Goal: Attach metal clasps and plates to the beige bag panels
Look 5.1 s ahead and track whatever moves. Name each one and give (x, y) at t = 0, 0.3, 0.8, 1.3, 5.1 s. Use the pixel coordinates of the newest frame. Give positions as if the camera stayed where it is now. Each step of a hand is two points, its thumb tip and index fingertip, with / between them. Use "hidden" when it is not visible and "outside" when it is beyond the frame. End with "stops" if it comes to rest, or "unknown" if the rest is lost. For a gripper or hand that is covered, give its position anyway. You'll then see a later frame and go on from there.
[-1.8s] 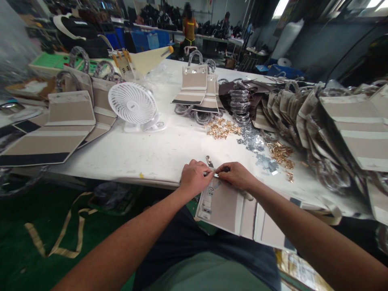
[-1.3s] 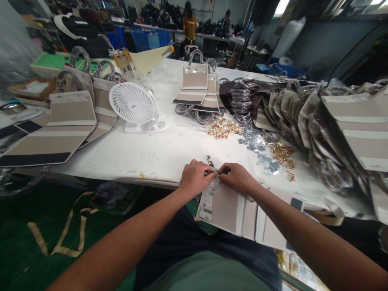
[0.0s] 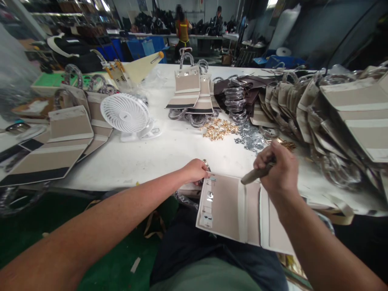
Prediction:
beige bag panel with handles: (252, 213) (252, 216) (253, 218) hidden (195, 99)
metal rod hand tool: (258, 173) (225, 171) (213, 162) (202, 164) (166, 172)
right hand: (272, 142)/(268, 158) (242, 145)/(241, 161) (196, 155)/(207, 170) (188, 161)/(201, 175) (160, 176)/(160, 178)

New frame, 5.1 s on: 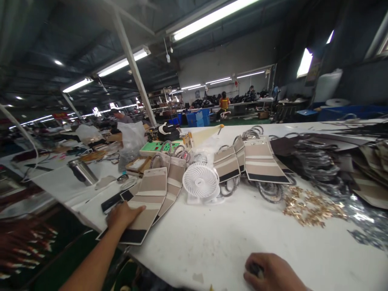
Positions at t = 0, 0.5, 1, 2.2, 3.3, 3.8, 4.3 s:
metal rod hand tool: (256, 269) (264, 272) hidden hidden hidden hidden outside

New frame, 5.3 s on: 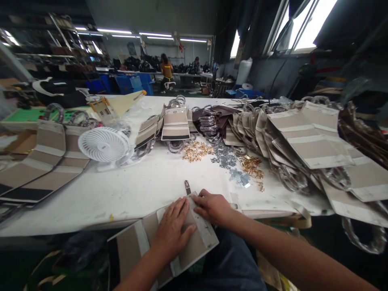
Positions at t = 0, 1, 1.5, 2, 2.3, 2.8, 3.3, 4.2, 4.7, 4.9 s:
beige bag panel with handles: (162, 247) (158, 253) (159, 253) (158, 255) (157, 253) (161, 250) stops
metal rod hand tool: hidden (199, 195) (193, 197) (195, 198) (209, 178) (224, 163) (208, 207) (206, 212) (196, 197) (191, 198)
left hand: (191, 225)/(190, 202) (192, 231)/(189, 205) (189, 225)/(188, 204) (187, 217)/(190, 204) (187, 206)/(190, 206) (191, 207)/(190, 206) (195, 211)/(191, 207) (195, 212)/(191, 207) (190, 208)/(191, 207) (191, 208)/(192, 207)
right hand: (196, 209)/(192, 198) (196, 201)/(193, 203) (191, 202)/(187, 206) (192, 203)/(192, 202) (205, 182)/(204, 181) (223, 168)/(222, 167) (199, 216)/(202, 217) (199, 219)/(201, 217) (202, 170)/(208, 182) (193, 176)/(201, 188)

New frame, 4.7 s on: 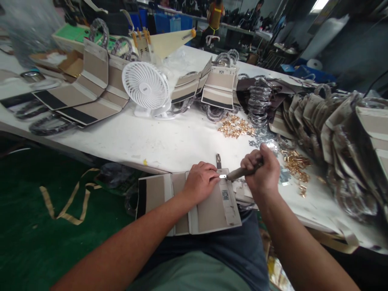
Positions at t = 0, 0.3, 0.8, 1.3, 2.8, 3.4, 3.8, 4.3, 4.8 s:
metal rod hand tool: (241, 171) (234, 170) (239, 168) (230, 163) (246, 168) (250, 197) (246, 190) (242, 189) (237, 191)
left hand: (219, 178)/(220, 178) (220, 179)/(221, 178) (220, 176)/(210, 177) (219, 174)/(213, 173) (227, 251)/(232, 205) (222, 236)/(232, 203) (220, 235)/(231, 202) stops
right hand: (264, 144)/(262, 161) (247, 147)/(249, 165) (232, 153)/(237, 172) (216, 157)/(225, 175) (239, 153)/(242, 170) (264, 178)/(263, 197) (271, 170)/(269, 183) (232, 170)/(237, 190) (237, 173)/(244, 194)

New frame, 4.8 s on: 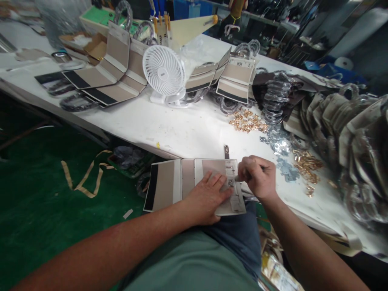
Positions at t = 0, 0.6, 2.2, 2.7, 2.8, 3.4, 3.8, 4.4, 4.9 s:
beige bag panel with handles: (189, 187) (192, 188) (246, 161) (225, 174) (224, 174) (224, 173) (294, 221) outside (256, 211)
metal rod hand tool: (246, 174) (294, 223) (292, 176) (263, 201) (263, 201) (261, 200) (284, 223) outside (249, 164)
square silver backing plate: (231, 183) (231, 183) hidden hidden hidden hidden hidden (271, 209) (219, 186)
left hand: (220, 217)/(233, 189) (223, 211)/(234, 196) (239, 96)/(240, 108) (217, 147)/(218, 152) stops
right hand: (247, 157)/(251, 178) (344, 221)/(330, 249) (303, 128)/(292, 152) (253, 164)/(255, 176) (254, 163)/(256, 176) (255, 165)/(254, 176) (252, 209)/(284, 172) outside/(358, 208) (241, 171)/(232, 165)

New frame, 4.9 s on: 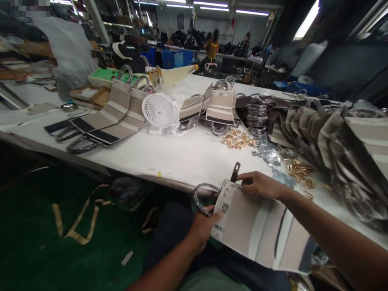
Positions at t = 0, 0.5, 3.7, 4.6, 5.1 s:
beige bag panel with handles: (264, 229) (265, 214) hidden hidden hidden
metal rod hand tool: (247, 181) (249, 189) (260, 199) (284, 172) (283, 172)
square silver backing plate: (225, 208) (226, 197) hidden hidden hidden
left hand: (226, 212)/(226, 209) (227, 200)/(224, 203) unknown
right hand: (242, 190)/(233, 185) (264, 169)/(263, 184) (228, 185)/(229, 182) (282, 171)/(281, 166) (279, 174)/(279, 168)

